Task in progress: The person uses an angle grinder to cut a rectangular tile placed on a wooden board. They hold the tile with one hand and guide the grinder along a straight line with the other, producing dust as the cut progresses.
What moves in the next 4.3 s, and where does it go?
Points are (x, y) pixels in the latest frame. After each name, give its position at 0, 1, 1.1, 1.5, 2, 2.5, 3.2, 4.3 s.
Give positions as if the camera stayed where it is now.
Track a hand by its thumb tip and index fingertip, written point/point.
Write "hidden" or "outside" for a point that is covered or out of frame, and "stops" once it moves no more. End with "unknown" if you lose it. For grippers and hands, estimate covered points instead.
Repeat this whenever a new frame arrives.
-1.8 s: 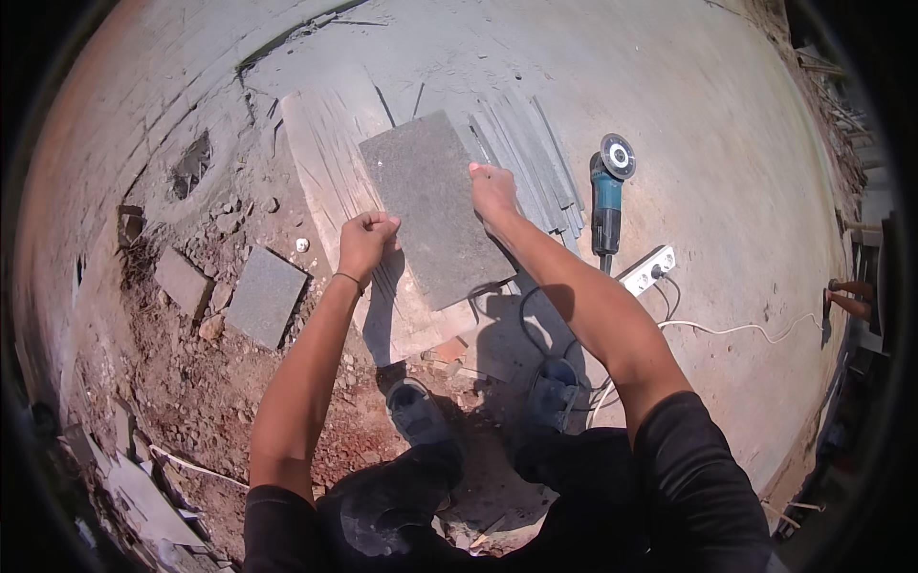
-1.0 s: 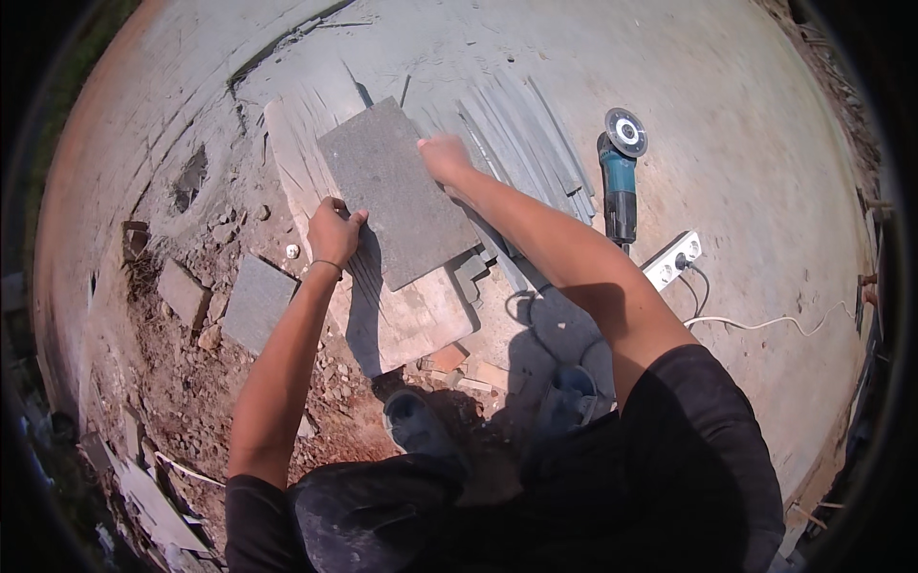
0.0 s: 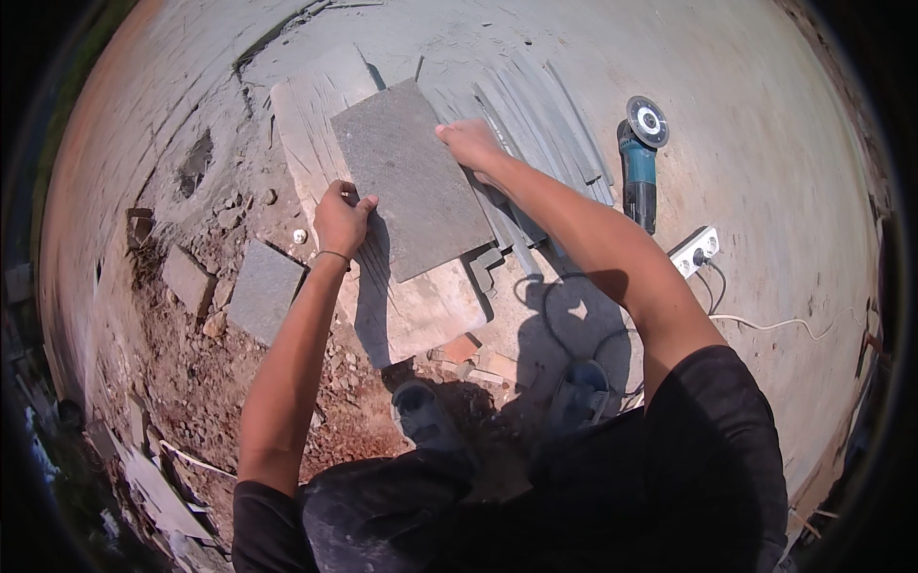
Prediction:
teal angle grinder: (640, 163) (643, 163) (637, 162) (640, 146) (723, 161) (688, 158) (567, 159) (371, 116)
left hand: (371, 199)/(353, 194) (377, 147)/(380, 173) (396, 161)/(395, 189) (628, 239)/(603, 253) (694, 263)/(678, 203) (644, 239)/(640, 236) (388, 190)/(380, 195) (369, 219)/(341, 146)
right hand: (436, 128)/(447, 147) (615, 194)/(657, 192) (616, 191)/(643, 195) (635, 171)/(622, 177) (698, 173)/(691, 171) (655, 172)/(663, 169) (544, 186)/(563, 168) (363, 165)/(403, 137)

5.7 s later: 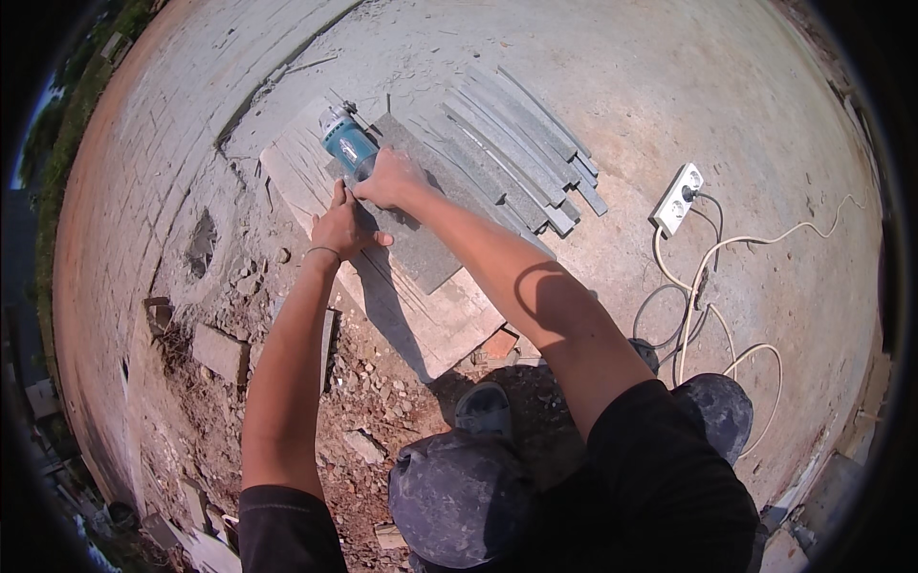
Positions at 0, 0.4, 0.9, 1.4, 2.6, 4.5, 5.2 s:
teal angle grinder: (356, 152) (355, 151) (355, 152) (356, 153) (365, 164) (379, 184) (382, 190)
left hand: (388, 244)/(352, 188) (388, 244)/(350, 189) (387, 243)/(350, 188) (385, 241)/(355, 190) (387, 244)/(351, 191) (379, 237)/(338, 182) (370, 232)/(337, 181)
right hand: (356, 197)/(389, 160) (356, 198)/(389, 160) (360, 191)/(386, 168) (362, 194)/(389, 168) (371, 206)/(399, 176) (385, 237)/(418, 196) (379, 240)/(423, 200)

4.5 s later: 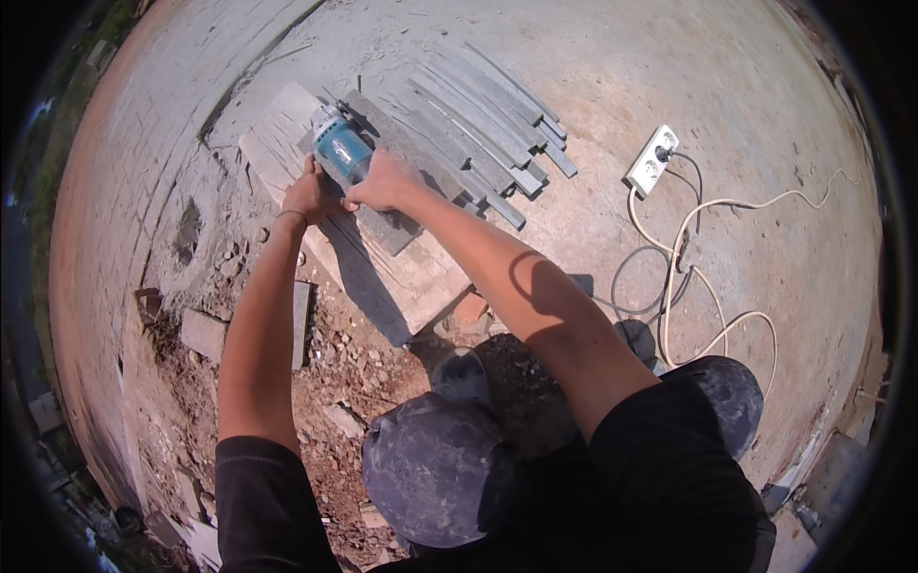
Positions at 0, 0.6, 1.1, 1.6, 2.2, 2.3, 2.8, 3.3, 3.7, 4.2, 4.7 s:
teal angle grinder: (346, 156) (349, 161) (354, 164) (359, 170) (363, 176) (366, 176) (371, 181) (373, 185) (378, 189) (384, 194) (392, 199)
left hand: (352, 210)/(313, 161) (344, 207)/(312, 160) (346, 207)/(311, 159) (351, 207)/(310, 158) (351, 208)/(308, 160) (351, 207)/(308, 161) (352, 207)/(309, 161) (351, 209)/(307, 157) (355, 210)/(309, 160) (355, 211)/(308, 160) (361, 209)/(322, 181)
right hand: (352, 205)/(385, 166) (346, 208)/(390, 169) (351, 210)/(396, 172) (357, 213)/(401, 180) (374, 221)/(405, 187) (376, 223)/(407, 188) (383, 229)/(412, 195) (386, 236)/(416, 199) (389, 239)/(421, 202) (395, 245)/(426, 209) (402, 251)/(432, 216)

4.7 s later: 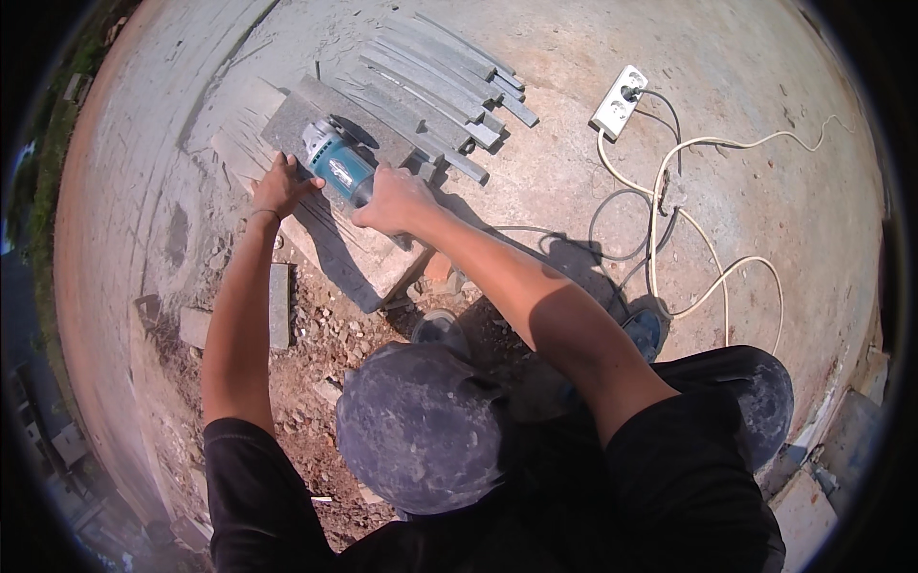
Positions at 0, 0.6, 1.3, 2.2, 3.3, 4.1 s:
teal angle grinder: (344, 170) (345, 176) (354, 182) (365, 193) (376, 203) (380, 207)
right hand: (359, 219)/(388, 181) (366, 226)/(392, 186) (375, 234)/(401, 195) (388, 245)/(411, 205) (403, 255)/(428, 216) (408, 258)/(431, 219)

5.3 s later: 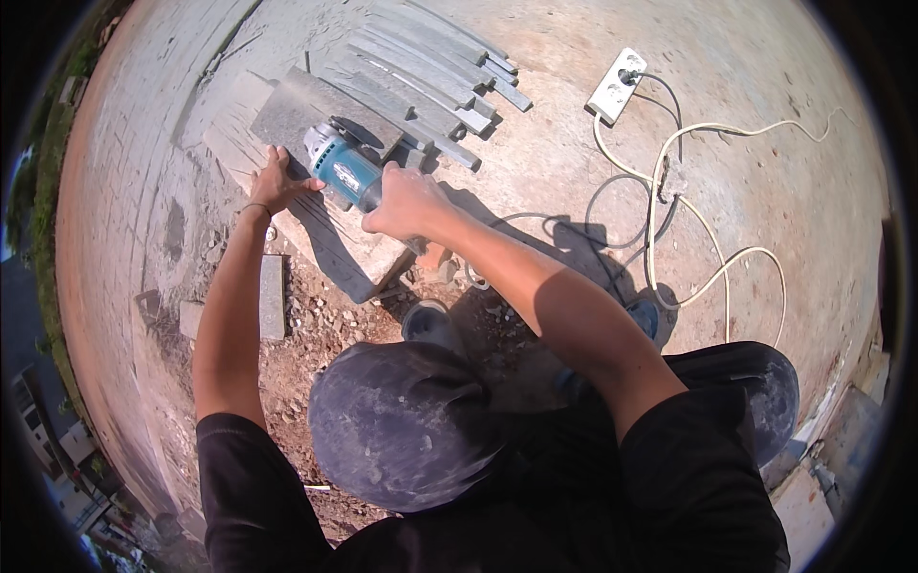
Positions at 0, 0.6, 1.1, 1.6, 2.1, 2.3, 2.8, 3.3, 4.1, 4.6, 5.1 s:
teal angle grinder: (349, 173) (331, 161) (319, 148) (307, 138) (296, 127) (290, 125) (280, 116) (276, 111) (268, 104) stops
right hand: (376, 222)/(399, 184) (357, 209)/(383, 170) (340, 193)/(370, 158) (319, 187)/(355, 145) (315, 171)/(342, 137) (309, 164)/(336, 131) (289, 155)/(323, 122) (281, 156)/(315, 119) (280, 138)/(300, 114) stops

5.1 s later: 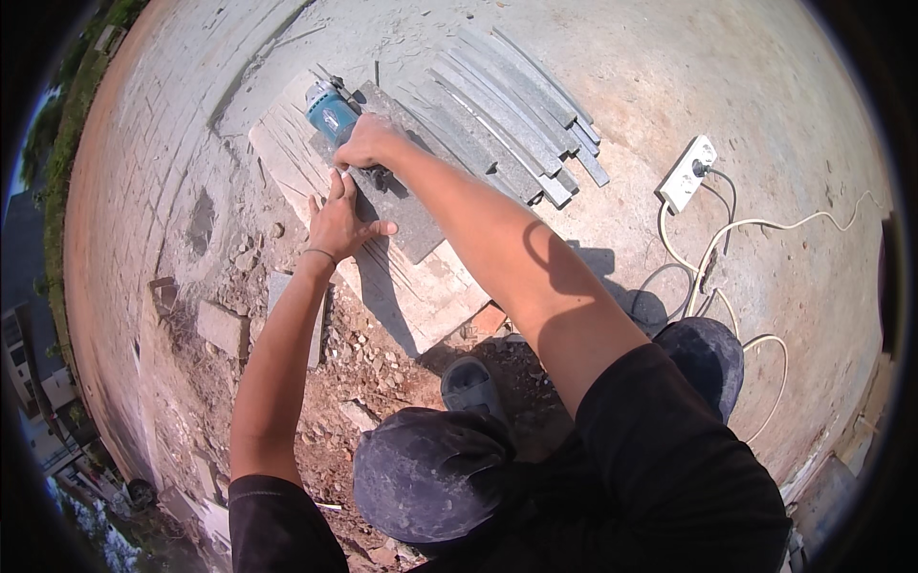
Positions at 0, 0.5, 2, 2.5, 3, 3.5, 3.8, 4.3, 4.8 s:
teal angle grinder: (336, 119) (336, 123) (343, 129) (345, 131) (346, 132) (347, 136) (349, 136) (351, 139) (355, 142)
right hand: (341, 164)/(366, 143) (341, 166)/(369, 143) (348, 174)/(376, 148) (351, 178)/(378, 150) (350, 186)/(381, 154) (351, 187)/(381, 156) (354, 187)/(383, 158) (358, 189)/(385, 162) (362, 193)/(387, 165)

